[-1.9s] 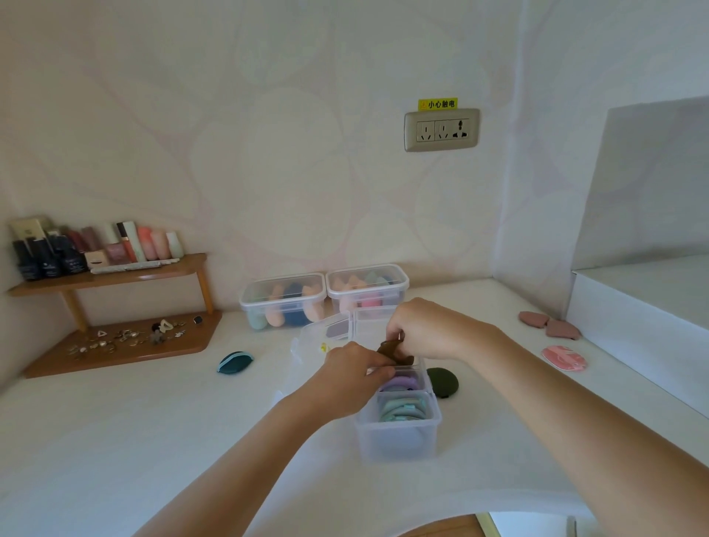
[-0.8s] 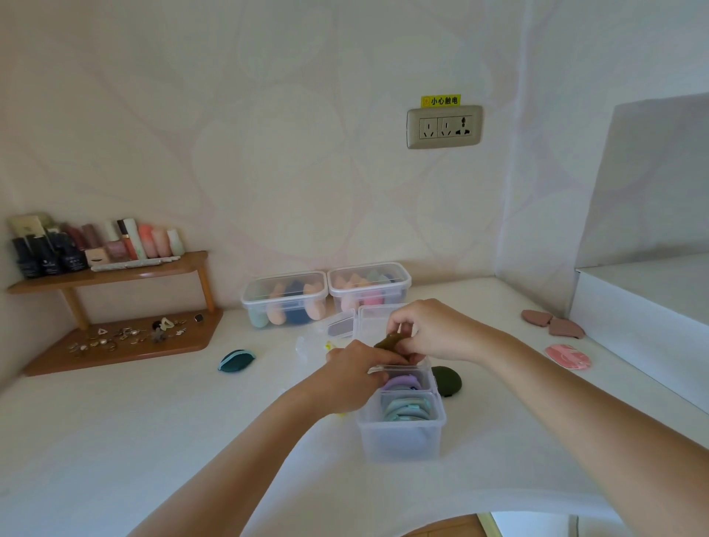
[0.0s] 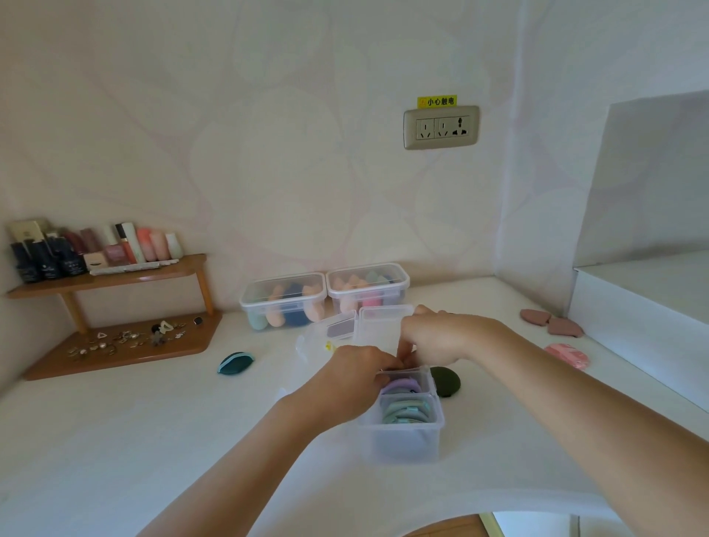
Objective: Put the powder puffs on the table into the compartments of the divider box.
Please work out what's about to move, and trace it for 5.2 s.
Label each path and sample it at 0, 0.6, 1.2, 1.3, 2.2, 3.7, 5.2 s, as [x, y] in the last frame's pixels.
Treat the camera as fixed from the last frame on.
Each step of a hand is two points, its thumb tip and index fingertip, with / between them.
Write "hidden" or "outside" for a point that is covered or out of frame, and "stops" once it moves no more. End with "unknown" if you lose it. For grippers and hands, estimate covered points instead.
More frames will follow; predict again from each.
clear plastic divider box: [397, 394] [397, 394] [397, 394] [409, 394] [387, 409] [379, 417] [323, 424]
olive green round puff: [444, 381] [444, 381] [444, 381] [455, 383] [394, 368] [374, 353] [374, 353]
dark green round puff: hidden [455, 323] [455, 323] [455, 323] [455, 323] [434, 298] hidden
left hand: [398, 362]/[410, 350] [395, 363]/[395, 352] [429, 399]/[431, 365] [432, 405]/[430, 361] [418, 432]/[422, 379] [395, 357]/[402, 367] [333, 374]/[343, 372]
right hand: [406, 357]/[399, 356] [419, 352]/[415, 362] [455, 347]/[439, 341] [448, 368]/[450, 351] [395, 351]/[383, 358] [434, 296]/[426, 293] [374, 321]/[376, 339]

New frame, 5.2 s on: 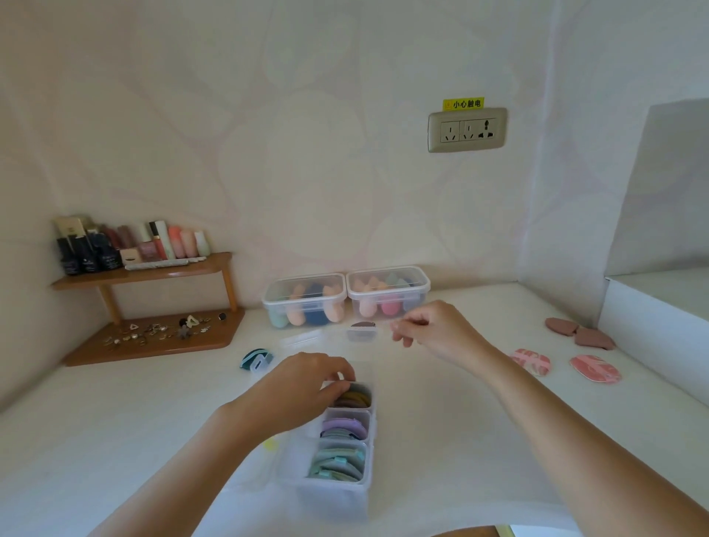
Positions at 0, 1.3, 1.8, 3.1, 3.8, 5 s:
clear plastic divider box: [338, 424] [387, 391] stops
teal puff with ribbon: [256, 360] [256, 360] [256, 360] [384, 331] [389, 332] [399, 348]
mauve brown round puff: [362, 330] [434, 328] hidden [461, 326] stops
left hand: [350, 375]/[360, 373] [378, 349]/[384, 346] [355, 312]/[366, 315] [378, 325]/[380, 322] [389, 325]/[388, 310] [401, 335]/[408, 339]
right hand: [392, 324]/[393, 342] [450, 329]/[450, 323] [394, 324]/[393, 306] [404, 335]/[395, 343] [408, 336]/[395, 347] [411, 343]/[401, 350]

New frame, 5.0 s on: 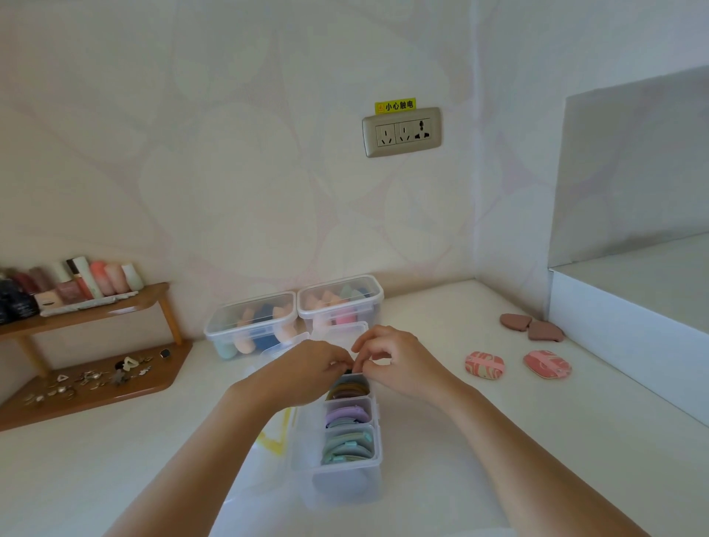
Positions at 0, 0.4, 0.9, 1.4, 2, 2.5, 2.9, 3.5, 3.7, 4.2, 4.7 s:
mauve brown round puff: [404, 341] [404, 341] [404, 341] [375, 314] [350, 353] [343, 358] [342, 363] hidden hidden hidden hidden
left hand: [349, 356]/[359, 358] [357, 370]/[363, 366] [365, 371]/[354, 384] [363, 368]/[355, 382] [359, 366]/[360, 379] [361, 367]/[356, 387] [366, 382]/[361, 381] [352, 385]/[359, 387] [350, 385]/[359, 382] [352, 382]/[354, 385] [334, 381]/[345, 385]
right hand: [360, 363]/[350, 372] [375, 344]/[362, 348] [413, 330]/[429, 332] [379, 323]/[380, 311] [360, 347]/[366, 357] [362, 346]/[361, 355] [350, 341]/[348, 347] [356, 367]/[359, 378] [361, 367]/[358, 384] [359, 366]/[358, 376] [372, 373]/[359, 385]

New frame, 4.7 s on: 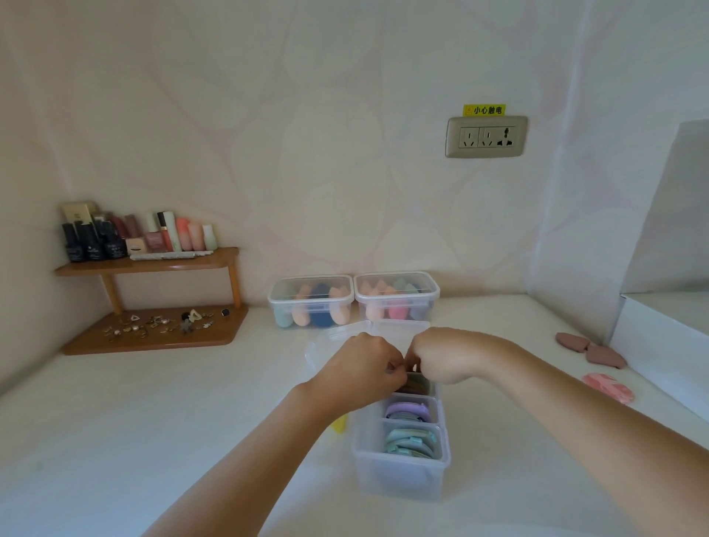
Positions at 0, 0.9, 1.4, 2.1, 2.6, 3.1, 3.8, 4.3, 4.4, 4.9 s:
mauve brown round puff: hidden [410, 370] [439, 367] [478, 364] [478, 364] [478, 364] [478, 364] hidden hidden hidden
pink and cream patterned puff: hidden hidden [545, 376] [498, 317] [484, 322] [482, 332] [487, 345] [485, 360] stops
pink marbled puff: [608, 387] [608, 387] [608, 387] [608, 387] [608, 387] [611, 389] [583, 365] [565, 350] [566, 350] [551, 323]
left hand: [400, 363]/[408, 369] [402, 364]/[415, 354] [455, 373]/[468, 372] [475, 327]/[468, 319] [480, 315]/[481, 313] [475, 324]/[489, 321] [479, 337]/[491, 332] [476, 340]/[492, 339] [475, 343]/[487, 350] [479, 353]/[487, 351]
right hand: [435, 363]/[416, 372] [426, 358]/[412, 370] [544, 380]/[538, 365] [514, 303]/[506, 315] [523, 318]/[529, 331] [595, 401]/[585, 359] [576, 353]/[571, 353] [571, 350]/[572, 356] [571, 350]/[573, 357] [551, 315]/[550, 326]

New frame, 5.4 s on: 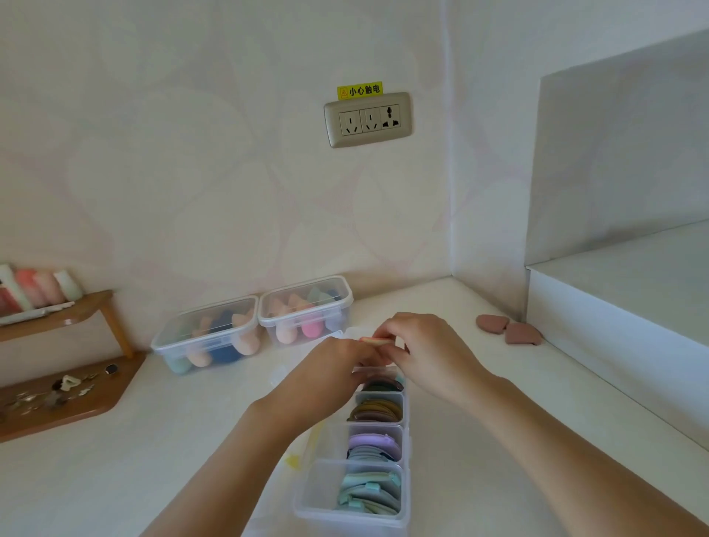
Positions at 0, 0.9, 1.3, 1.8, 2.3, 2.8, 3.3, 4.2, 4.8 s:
pink marbled puff: [377, 342] [377, 359] hidden hidden hidden hidden hidden hidden hidden
dusty pink triangular puff: [523, 334] [523, 334] [523, 334] [516, 344] [509, 355] [450, 308] [390, 352] [392, 364] hidden
left hand: [382, 366]/[392, 360] [378, 366]/[389, 361] [379, 365]/[383, 358] [382, 369]/[391, 365] [380, 365]/[388, 365] [380, 363]/[388, 366] [382, 367]/[390, 362] [386, 371]/[388, 360] [383, 363]/[406, 358]
right hand: [375, 336]/[371, 338] [398, 346]/[401, 359] [405, 354]/[395, 373] [475, 293]/[483, 306] [512, 353]/[484, 327] [462, 303]/[447, 305] [382, 341]/[380, 340] [401, 350]/[386, 356] [487, 321]/[478, 304]

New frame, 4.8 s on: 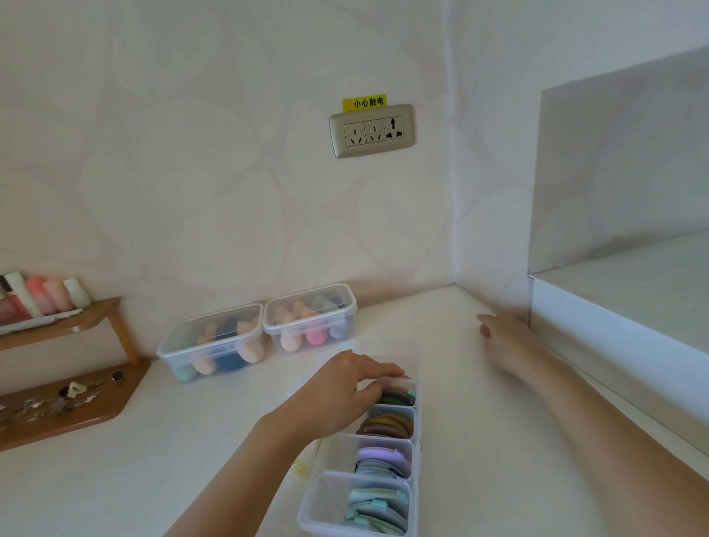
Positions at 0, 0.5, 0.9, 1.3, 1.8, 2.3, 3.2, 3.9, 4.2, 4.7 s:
dusty pink teardrop puff: [486, 328] [479, 326] [420, 300] [390, 343] [384, 349] [386, 363] [400, 374] [405, 372] hidden hidden
right hand: [491, 328]/[482, 312] [488, 332]/[478, 332] [419, 304]/[431, 300] [385, 340]/[385, 342] [382, 344]/[387, 347] [373, 352]/[387, 357] [421, 356]/[421, 362] [398, 363]/[376, 358] [401, 360]/[392, 365] [408, 356]/[394, 365]

